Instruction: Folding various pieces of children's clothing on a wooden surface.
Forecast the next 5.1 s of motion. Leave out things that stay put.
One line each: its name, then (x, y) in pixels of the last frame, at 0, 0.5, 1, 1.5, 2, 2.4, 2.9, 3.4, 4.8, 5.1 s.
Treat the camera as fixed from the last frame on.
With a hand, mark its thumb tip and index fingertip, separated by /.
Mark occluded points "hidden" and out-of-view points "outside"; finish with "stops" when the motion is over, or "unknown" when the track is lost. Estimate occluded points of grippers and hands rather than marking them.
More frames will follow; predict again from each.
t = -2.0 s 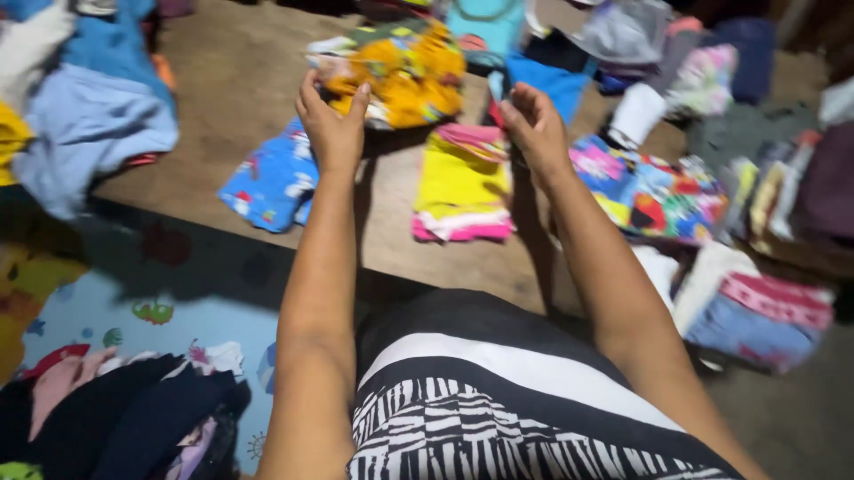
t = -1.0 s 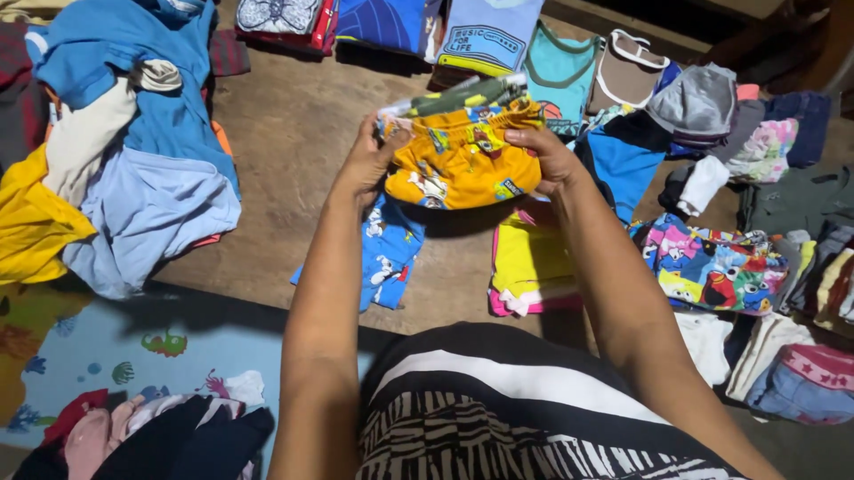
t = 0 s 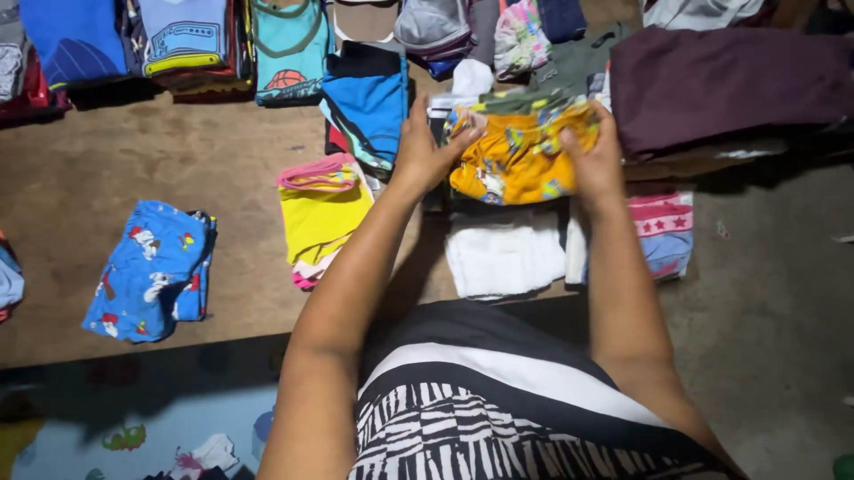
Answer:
orange-yellow cartoon print shorts: (520, 157) (517, 140) (552, 155) stops
green shorts with yellow cartoon print: (527, 103) (502, 95) (480, 144) stops
stack of folded shorts with black and white pair: (451, 112) (451, 148) stops
blue Snoopy print shorts: (144, 271) (144, 271) (139, 278) (219, 255) (110, 198) (119, 175) (104, 167) (193, 198) (188, 243) (179, 265)
blue Snoopy print shirt with black collar: (198, 273) (198, 273) (198, 273) (198, 273) (202, 290) (228, 262) (223, 188) (225, 155) (184, 209) (190, 220)
left hand: (476, 130)/(428, 90) (432, 140)/(382, 109) (226, 272)/(204, 263) (173, 301)/(171, 287) (68, 235)/(49, 210) (237, 268)/(219, 259) (188, 164)/(140, 152) (245, 255)/(234, 229) (194, 262)/(163, 239) (161, 298)/(146, 265)
right hand: (574, 125)/(581, 105) (477, 152)/(480, 101) (300, 242)/(284, 229) (275, 224)/(286, 212) (237, 228)/(248, 209) (265, 237)/(268, 220) (256, 181)/(252, 174) (272, 158)/(259, 136) (248, 215)/(214, 189) (255, 226)/(217, 199)

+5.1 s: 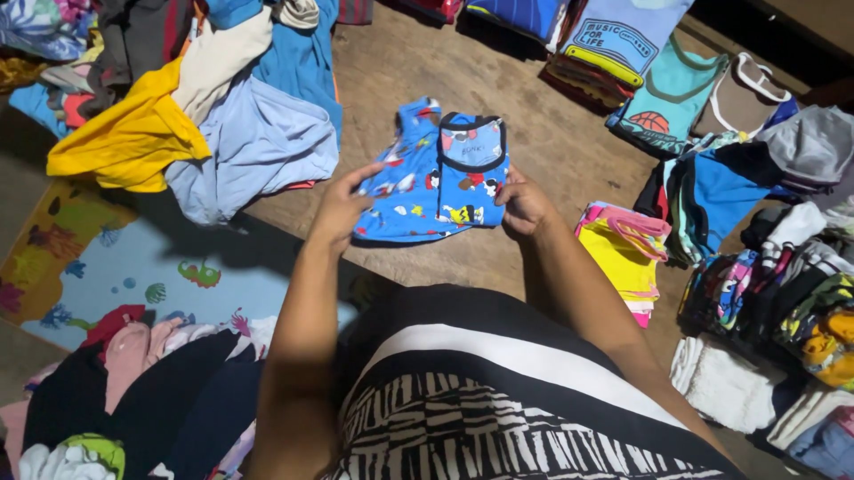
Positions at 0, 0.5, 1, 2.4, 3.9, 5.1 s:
blue Snoopy print shorts: (404, 187) (402, 183) (396, 186) (452, 149) (487, 233) (774, 439)
left hand: (380, 208)/(387, 171) (378, 214)/(381, 169) (362, 245)/(352, 182) (497, 223)/(518, 177) (450, 184)/(448, 167) (707, 409)/(771, 395)
right hand: (500, 204)/(479, 156) (503, 168)/(480, 161) (500, 160)/(481, 161) (517, 162)/(507, 161) (533, 259)/(526, 225) outside/(776, 423)

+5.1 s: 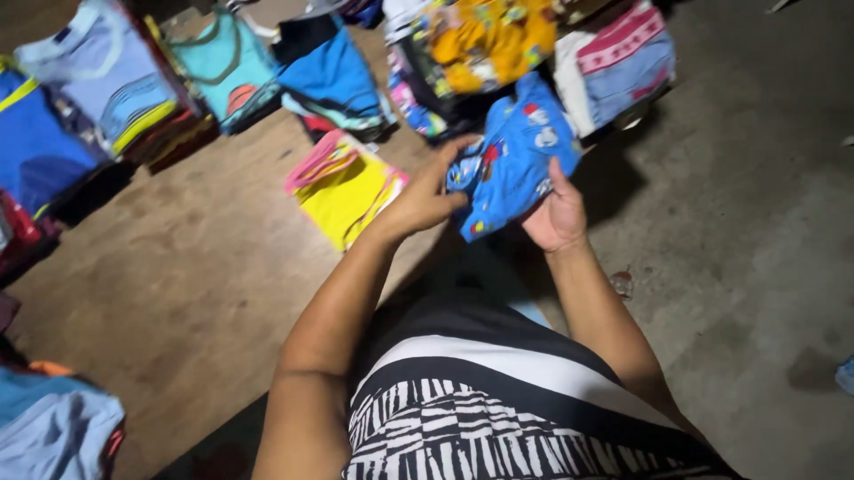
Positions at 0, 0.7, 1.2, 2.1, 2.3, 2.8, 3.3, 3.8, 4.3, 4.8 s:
orange-yellow cartoon print shorts: (491, 37) (489, 12) outside (187, 136) (243, 207) (245, 252) stops
green shorts with yellow cartoon print: (424, 47) (424, 47) (424, 47) (424, 47) (424, 47) (424, 47) (489, 7) (545, 20) (539, 95) (503, 38)
blue Snoopy print shorts: (518, 157) (592, 128) (552, 120) (407, 149) (396, 148) (533, 106) (553, 116) (535, 121) (512, 166) (476, 71)
left hand: (463, 202)/(476, 140) (494, 47)/(496, 24) (468, 2)/outside (216, 166)/(214, 162) (279, 203)/(276, 207) (456, 74)/(470, 38) (477, 49)/(483, 32) (493, 75)/(512, 45) (486, 133)/(453, 105) (451, 53)/(369, 14)
right hand: (560, 159)/(521, 140) (644, 127)/(601, 110) (603, 119)/(560, 105) (449, 125)/(408, 130) (439, 127)/(399, 131) (581, 108)/(539, 91) (601, 111)/(556, 100) (566, 102)/(526, 96) (574, 106)/(534, 89) (592, 21)/outside

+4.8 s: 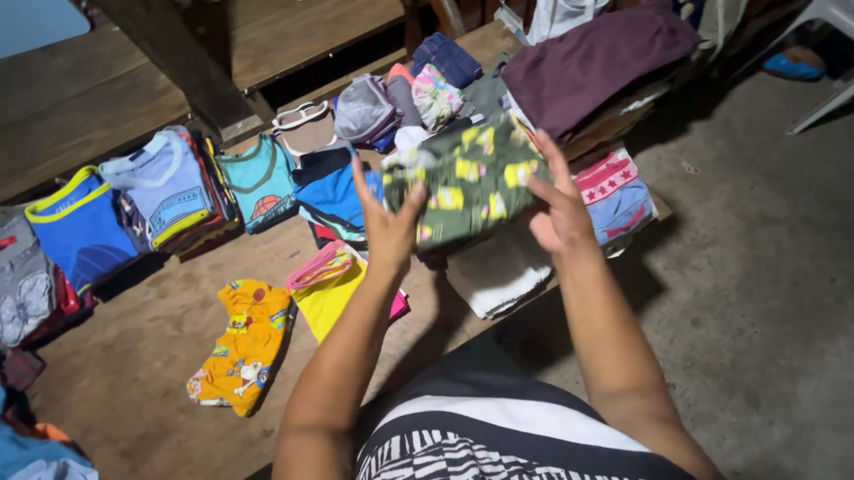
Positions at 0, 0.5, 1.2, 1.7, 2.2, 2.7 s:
orange-yellow cartoon print shorts: (243, 347) (243, 347) (243, 347) (245, 320) (330, 245) (490, 181)
green shorts with yellow cartoon print: (467, 184) (456, 174) stops
blue Snoopy print shorts: (451, 203) (433, 131) (393, 181) (393, 181) hidden hidden
left hand: (423, 192)/(358, 159) (423, 176)/(365, 156) (297, 261)/(267, 243) (250, 339)/(188, 345) (293, 272)/(247, 249) (451, 202)/(422, 166)
right hand: (542, 177)/(536, 136) (497, 167)/(505, 144) (345, 241)/(336, 230) (265, 291)/(262, 256) (374, 213)/(384, 185) (515, 172)/(536, 134)

